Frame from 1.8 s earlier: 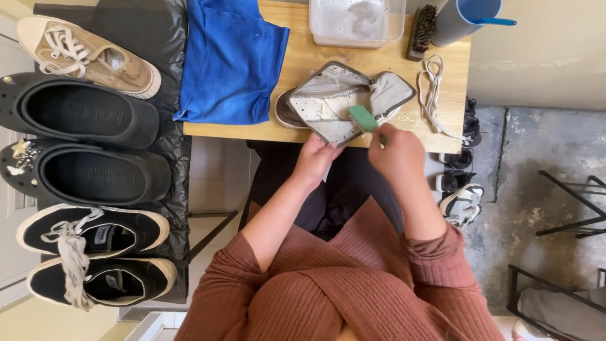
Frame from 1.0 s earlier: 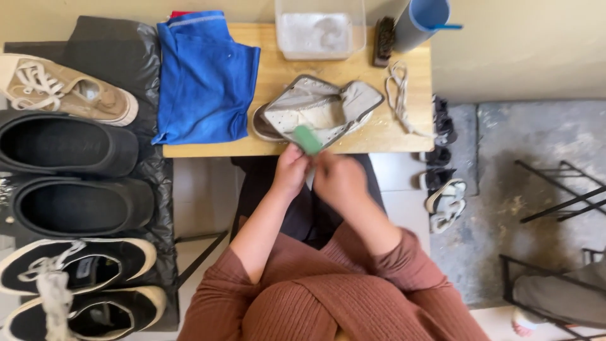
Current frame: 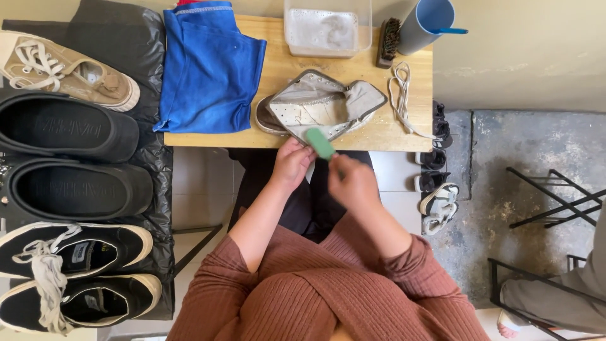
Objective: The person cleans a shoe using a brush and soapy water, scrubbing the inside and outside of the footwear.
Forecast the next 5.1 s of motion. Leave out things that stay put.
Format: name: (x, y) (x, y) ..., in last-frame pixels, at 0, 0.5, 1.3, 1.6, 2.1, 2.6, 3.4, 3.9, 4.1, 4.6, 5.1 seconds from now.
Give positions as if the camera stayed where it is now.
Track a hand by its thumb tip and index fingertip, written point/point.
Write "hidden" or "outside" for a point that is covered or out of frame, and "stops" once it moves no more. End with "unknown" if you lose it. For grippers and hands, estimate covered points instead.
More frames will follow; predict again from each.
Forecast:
gray-brown unlaced canvas sneaker: (320, 107) (320, 107) (323, 107) (328, 107) (328, 104) (325, 101) (324, 103) (326, 105) (327, 103) (331, 107) (333, 106)
green scrub brush: (324, 149) (325, 148) (347, 129) (334, 134) (324, 125) (306, 119) (346, 120) (348, 125) (329, 139) (387, 113) (395, 63)
left hand: (312, 148)/(311, 128) (314, 146)/(313, 129) (319, 146)/(319, 126) (319, 147)/(320, 127) (319, 148)/(322, 126) (315, 144)/(316, 129) (318, 143)/(319, 126) (318, 144)/(319, 125) (319, 145)/(320, 125) (322, 146)/(322, 125) (291, 78)/(284, 65)
right hand: (332, 162)/(334, 169) (332, 160)/(334, 170) (352, 141)/(353, 141) (344, 144)/(344, 146) (335, 133)/(337, 133) (317, 129)/(317, 131) (350, 136)/(353, 138) (352, 141)/(356, 146) (337, 152)/(340, 163) (392, 133)/(389, 132) (397, 82)/(401, 78)

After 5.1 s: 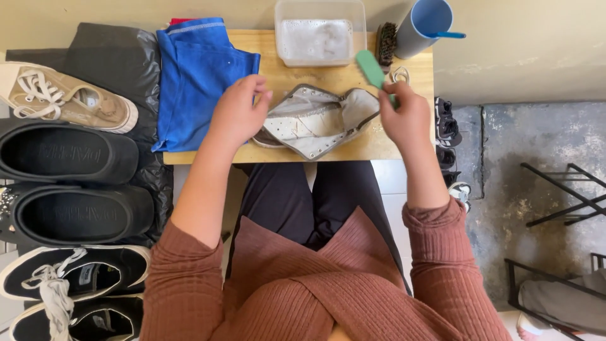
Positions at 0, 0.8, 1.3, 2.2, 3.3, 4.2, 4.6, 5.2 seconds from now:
gray-brown unlaced canvas sneaker: (315, 121) (319, 122) (321, 120) (322, 127) (325, 121) (328, 124) (324, 130) (324, 129)
green scrub brush: (375, 76) (355, 39) (349, 71) (287, 118) (277, 134) (287, 129) (312, 122) (295, 124)
left hand: (271, 97)/(264, 84) (267, 98)/(270, 103) (266, 116)/(260, 108) (287, 150)/(273, 108) (286, 147)/(272, 108) (284, 155)/(276, 108) stops
right hand: (379, 95)/(383, 90) (365, 50)/(369, 57) (363, 83)/(360, 91) (302, 113)/(304, 122) (287, 144)/(298, 145) (309, 130)/(306, 130) (334, 126)/(333, 124) (313, 128)/(320, 126)

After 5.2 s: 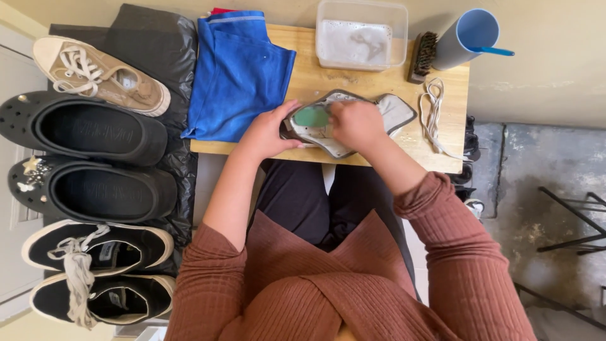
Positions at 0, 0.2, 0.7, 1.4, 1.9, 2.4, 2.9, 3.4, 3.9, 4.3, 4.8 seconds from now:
green scrub brush: (315, 117) (365, 119) (358, 128) (306, 127) (305, 125) (310, 133) (320, 134) (339, 130) (337, 118) (334, 119) (341, 115)
right hand: (334, 122)/(340, 120) (381, 124)/(387, 124) (376, 130)/(382, 132) (322, 131)/(326, 130) (320, 130)/(324, 128) (327, 139)/(330, 137) (340, 138)/(343, 137) (357, 131)/(361, 130) (354, 122)/(359, 119) (350, 123)/(353, 120) (363, 118)/(366, 115)

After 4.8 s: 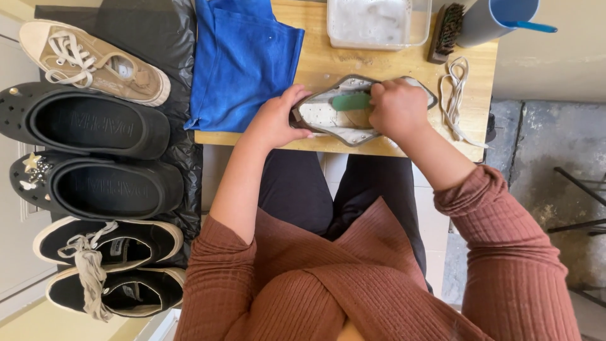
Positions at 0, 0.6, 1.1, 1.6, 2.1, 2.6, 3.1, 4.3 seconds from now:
gray-brown unlaced canvas sneaker: (360, 110) (359, 111) (359, 113) (358, 113) (357, 111) (363, 111) (359, 111) (345, 109)
green scrub brush: (355, 101) (343, 101) (348, 101) (339, 95) (338, 87) (470, 93) (415, 108) (369, 111)
left hand: (312, 137)/(304, 86) (313, 138)/(307, 87) (312, 139)/(305, 89) (312, 140)/(304, 90) (310, 140)/(303, 87) (312, 140)/(306, 89) (339, 152)/(334, 110) (328, 92)/(331, 94)
right hand: (379, 104)/(382, 101) (370, 106)/(365, 102) (372, 106)/(365, 99) (365, 94)/(356, 88) (359, 83)/(355, 81) (480, 109)/(489, 113) (427, 119)/(423, 126) (364, 135)/(364, 136)

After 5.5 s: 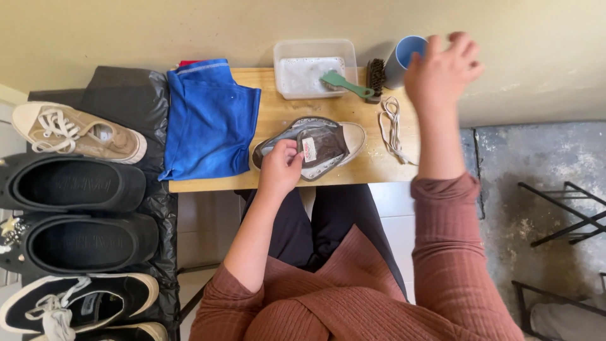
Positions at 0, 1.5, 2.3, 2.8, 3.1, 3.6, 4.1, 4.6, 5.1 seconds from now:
blue toothbrush: hidden (345, 73) (341, 146) (340, 153) (349, 153) (343, 159) (341, 162) (346, 158) (342, 154)
left hand: (301, 154)/(297, 148) (299, 150)/(291, 137) (300, 150)/(286, 133) (299, 153)/(288, 132) (302, 154)/(289, 134) (299, 150)/(282, 135) (297, 149)/(281, 136) (301, 150)/(284, 134) (300, 155)/(288, 134)
right hand: (416, 55)/(434, 45) (378, 91)/(371, 97) (357, 175)/(349, 175) (349, 180)/(348, 178) (357, 181)/(357, 181) (349, 188)/(349, 189) (348, 190)/(348, 194) (351, 186)/(351, 189) (347, 185)/(348, 186)

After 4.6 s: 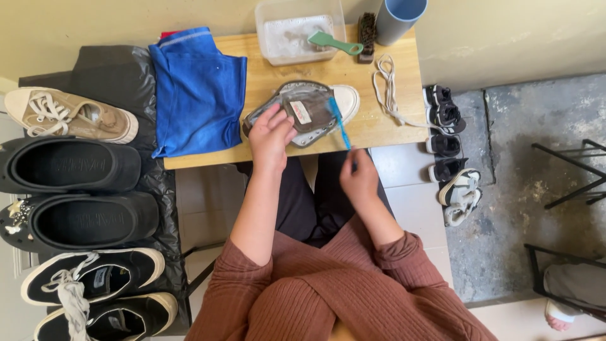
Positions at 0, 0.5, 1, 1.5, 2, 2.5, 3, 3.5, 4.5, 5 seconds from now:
blue toothbrush: (341, 125) (337, 121) (333, 119) (334, 121) (329, 135) (321, 141) (322, 131) (308, 122) (308, 129) (320, 129)
left hand: (293, 120)/(276, 105) (294, 126)/(280, 105) (294, 127)/(280, 105) (294, 127)/(280, 105) (290, 123)/(274, 107) (290, 122)/(276, 106) (290, 124)/(277, 108) (287, 121)/(275, 105) (277, 112)/(264, 100) (287, 117)/(270, 101)
right hand: (349, 155)/(350, 158) (346, 154)/(347, 155) (344, 151)/(344, 153) (346, 154)/(347, 158) (343, 162)/(346, 176) (333, 178)/(333, 177) (336, 158)/(339, 161) (315, 151)/(321, 152) (321, 161)/(323, 164) (328, 161)/(331, 163)

